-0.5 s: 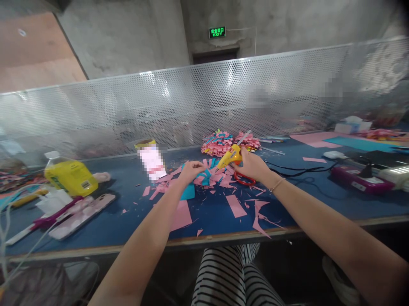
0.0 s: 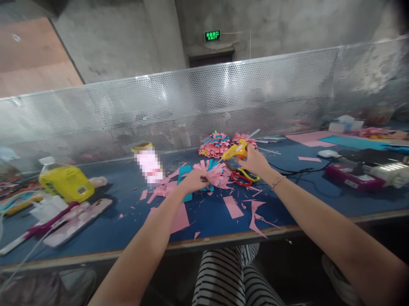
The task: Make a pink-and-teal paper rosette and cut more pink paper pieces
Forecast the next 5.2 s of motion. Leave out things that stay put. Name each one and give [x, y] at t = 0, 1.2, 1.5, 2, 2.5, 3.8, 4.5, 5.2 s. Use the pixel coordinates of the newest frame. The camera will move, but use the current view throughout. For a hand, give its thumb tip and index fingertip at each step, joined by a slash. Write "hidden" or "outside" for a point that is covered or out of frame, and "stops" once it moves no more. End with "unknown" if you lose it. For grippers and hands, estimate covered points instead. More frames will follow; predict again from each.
yellow hot glue gun: [236, 150] [235, 153] [232, 158] [226, 159] [225, 160] [242, 146] [244, 146] [238, 150]
pink-and-teal paper rosette: [212, 174] [211, 172] [210, 173] [208, 172] [207, 173] [205, 169] [203, 171] [198, 172]
left hand: [207, 184]/[211, 185] [217, 178]/[213, 170] [217, 180]/[213, 171] [216, 180]/[214, 176] [215, 180]/[213, 176] [204, 176]/[211, 176] [182, 173]/[188, 171] [196, 176]/[200, 173]
right hand: [237, 158]/[244, 151] [237, 162]/[243, 154] [233, 165]/[240, 157] [232, 165]/[236, 159] [232, 165]/[234, 159] [245, 154]/[252, 144] [245, 154]/[252, 146] [241, 158]/[247, 150]

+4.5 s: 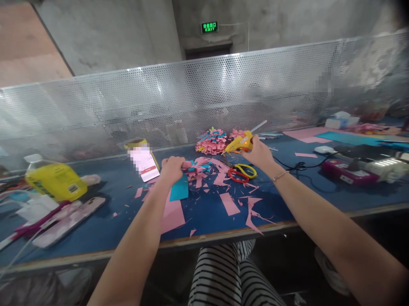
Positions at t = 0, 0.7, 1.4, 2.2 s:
yellow hot glue gun: [240, 143] [235, 146] [238, 143] [222, 157]
pink-and-teal paper rosette: [199, 168] [194, 169] [207, 171] [200, 172]
left hand: [178, 170]/[183, 168] [192, 174]/[197, 170] [198, 176]/[201, 180] [209, 178]/[209, 173]
right hand: [242, 151]/[249, 142] [237, 154]/[244, 146] [239, 151]/[246, 142] [228, 161]/[231, 156]

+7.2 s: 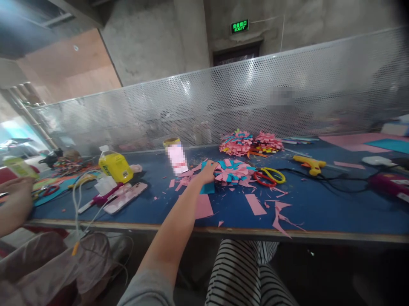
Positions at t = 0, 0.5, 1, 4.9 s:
left hand: [214, 177]/[221, 168] [215, 177]/[221, 169] [215, 176]/[220, 169] [211, 165]/[213, 156]

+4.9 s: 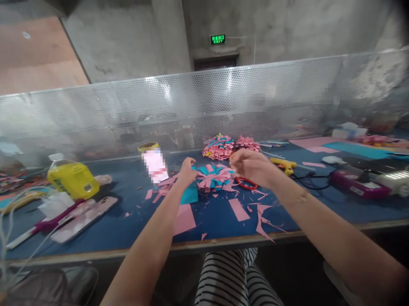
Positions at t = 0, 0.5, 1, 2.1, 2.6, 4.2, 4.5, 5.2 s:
pink-and-teal paper rosette: [213, 177] [213, 177] [213, 177] [212, 171] [211, 170] [216, 162] [215, 164] [213, 161]
left hand: [193, 172]/[195, 163] [224, 176]/[222, 176] [225, 178]/[220, 181] [195, 163]/[196, 167] [194, 163]/[194, 168] [197, 159]/[195, 169] [193, 159]/[190, 169] [194, 156]/[198, 164]
right hand: [236, 161]/[233, 162] [225, 172]/[227, 174] [221, 179]/[224, 180] [230, 183]/[224, 172] [230, 180]/[220, 179] [230, 161]/[231, 159] [229, 161]/[232, 160] [229, 158]/[231, 156]

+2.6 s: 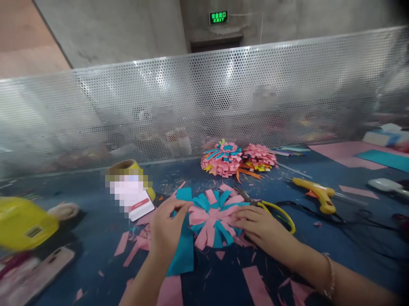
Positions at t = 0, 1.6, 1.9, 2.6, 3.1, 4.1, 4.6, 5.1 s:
pink-and-teal paper rosette: [215, 218] [222, 200] [221, 204] [218, 203] [218, 205] [223, 205] [223, 207] [221, 204]
left hand: [188, 204]/[189, 211] [193, 194]/[191, 207] [187, 193]/[182, 209] [188, 194]/[195, 201] [211, 210]/[200, 192] [213, 213]/[203, 188] stops
right hand: [244, 227]/[228, 226] [243, 195]/[245, 191] [242, 198]/[246, 194] [244, 199]/[247, 193] [249, 195]/[252, 187] [267, 183]/[270, 187] [251, 199]/[248, 194] [245, 201]/[243, 205]

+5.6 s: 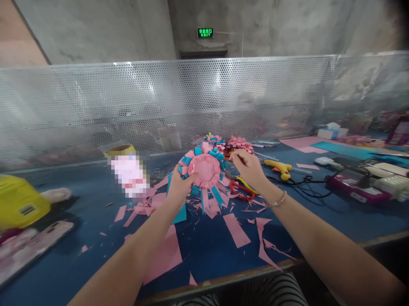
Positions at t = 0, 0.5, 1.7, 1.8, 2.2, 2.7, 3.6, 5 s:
pink-and-teal paper rosette: [204, 170] [203, 169] [198, 167] [197, 167] [175, 157] [199, 185] [197, 186] [192, 191]
left hand: [198, 176]/[190, 163] [195, 174]/[189, 164] [192, 171]/[183, 167] [191, 171]/[183, 170] [166, 166]/[168, 164] [190, 181]/[184, 181] [191, 176]/[187, 173] [215, 187]/[210, 174]
right hand: [233, 158]/[231, 164] [230, 159]/[232, 168] [236, 158]/[238, 162] [237, 159]/[238, 162] [241, 165]/[241, 167] [237, 157]/[235, 158] [234, 165]/[230, 157] [218, 170]/[217, 165]

